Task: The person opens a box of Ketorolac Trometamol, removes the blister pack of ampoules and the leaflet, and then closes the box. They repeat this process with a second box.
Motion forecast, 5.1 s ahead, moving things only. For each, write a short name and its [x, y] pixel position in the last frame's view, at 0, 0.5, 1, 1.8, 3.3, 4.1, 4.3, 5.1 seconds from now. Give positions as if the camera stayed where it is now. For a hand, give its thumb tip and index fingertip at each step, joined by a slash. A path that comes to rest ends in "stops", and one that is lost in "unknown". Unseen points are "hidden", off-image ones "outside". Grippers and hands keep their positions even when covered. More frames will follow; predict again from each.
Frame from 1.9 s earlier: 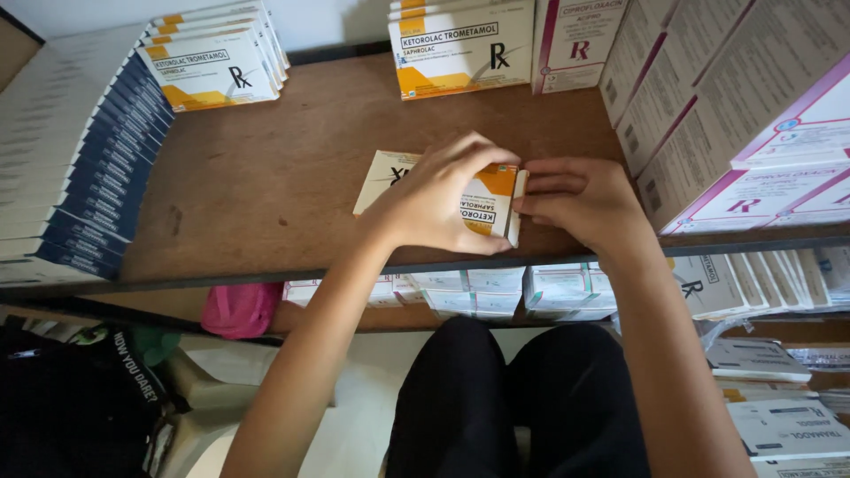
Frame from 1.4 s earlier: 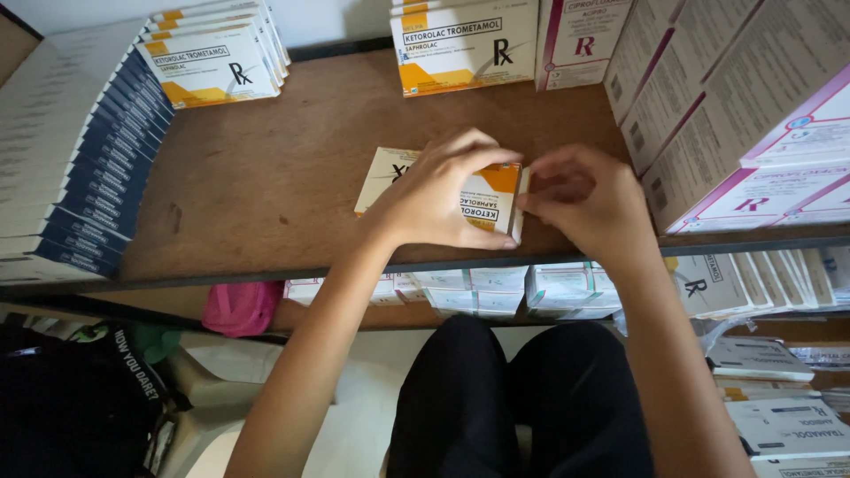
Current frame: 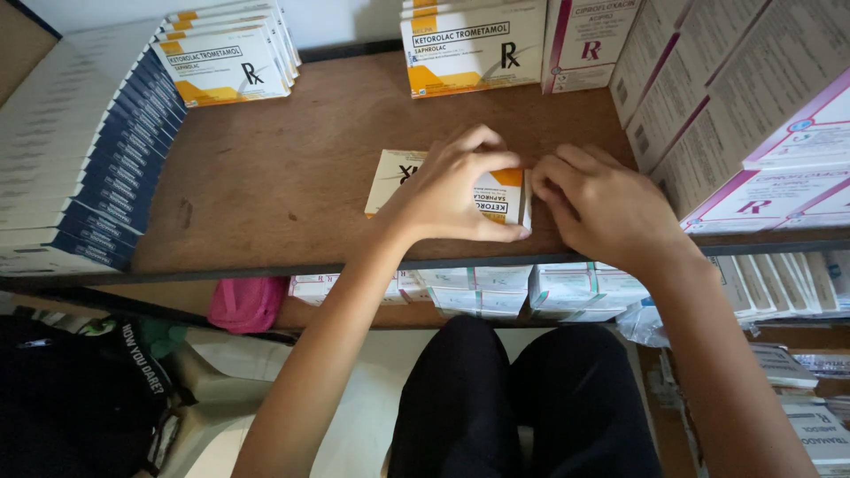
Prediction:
white and orange Ketorolac box: [446, 190] [449, 187] [454, 186] stops
left hand: [520, 237]/[515, 167] [519, 238]/[533, 161] [524, 241]/[536, 158] [527, 240]/[538, 148] [524, 239]/[535, 151] [536, 222]/[519, 124] [524, 226]/[524, 132] [529, 220]/[525, 133]
right hand: [548, 191]/[546, 179] [537, 196]/[551, 185] [540, 196]/[544, 183] [538, 196]/[542, 176] [532, 225]/[528, 173] [543, 210]/[568, 153] [538, 210]/[563, 156] [550, 209]/[556, 157]

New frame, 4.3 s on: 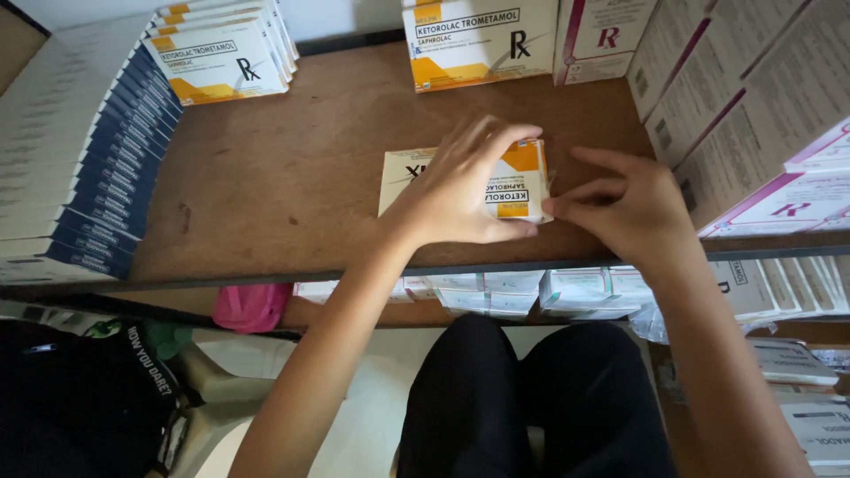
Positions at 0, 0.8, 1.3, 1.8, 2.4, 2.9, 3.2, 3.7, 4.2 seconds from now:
right hand: [550, 212]/[575, 154] [562, 211]/[569, 155] [560, 208]/[565, 176] [563, 205]/[567, 169] [565, 210]/[558, 186] [560, 192]/[562, 176] [549, 176]/[562, 163] [558, 173]/[560, 165] [563, 204]/[550, 173]

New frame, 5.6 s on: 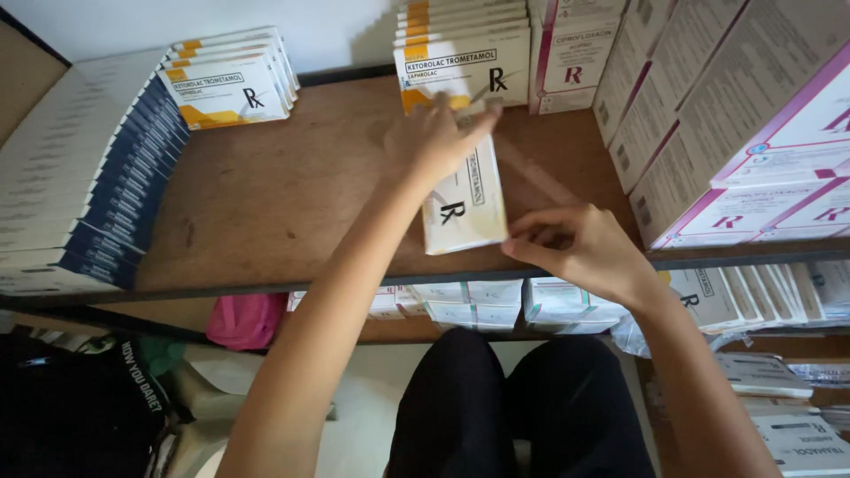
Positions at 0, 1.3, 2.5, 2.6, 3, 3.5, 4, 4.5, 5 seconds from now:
white and orange Ketorolac box: [461, 183] [474, 124] [446, 116] [454, 91] stops
white and orange Ketorolac box: [696, 297] [696, 297] [696, 297] [696, 297] [696, 297] [696, 297] [709, 314] [733, 319] [828, 374]
left hand: [499, 116]/[452, 108] [397, 127]/[396, 118] [416, 128]/[404, 94] [419, 131]/[401, 92] [422, 114]/[408, 79] [715, 354]/[712, 353] [704, 275]/[699, 267] [698, 268]/[698, 251] [777, 302]/[787, 289]
right hand: [510, 254]/[513, 247] [533, 133]/[535, 131] [494, 132]/[512, 113] [493, 128]/[515, 109] [616, 200]/[625, 163] [748, 393]/[745, 380] [753, 387]/[775, 376] [737, 388]/[791, 377] outside

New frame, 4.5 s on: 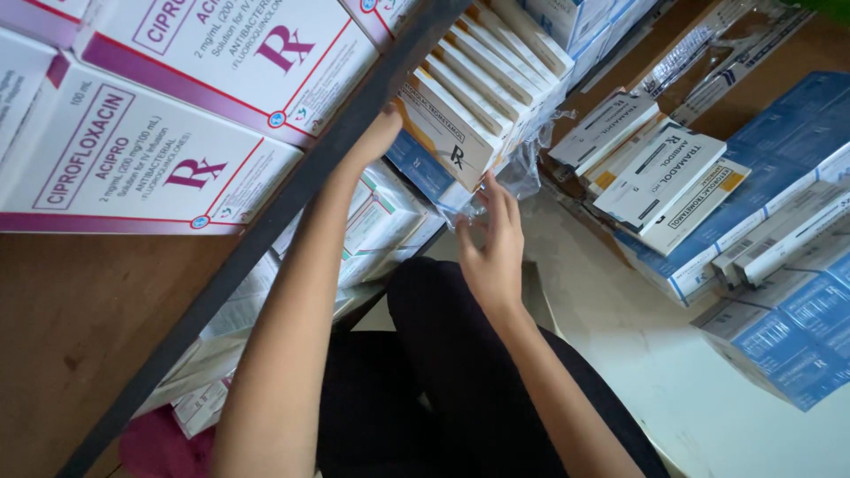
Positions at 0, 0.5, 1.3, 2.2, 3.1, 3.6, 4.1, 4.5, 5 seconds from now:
white and orange Ketorolac box: [441, 133] [503, 141] [546, 227] [55, 421] outside outside outside outside outside
left hand: [389, 104]/[382, 81] [414, 113]/[415, 85] [379, 260]/[383, 201] outside outside outside outside outside outside
right hand: [463, 220]/[488, 169] [564, 201]/[569, 197] [664, 273]/[658, 238] [220, 426]/[208, 370] outside outside outside outside outside

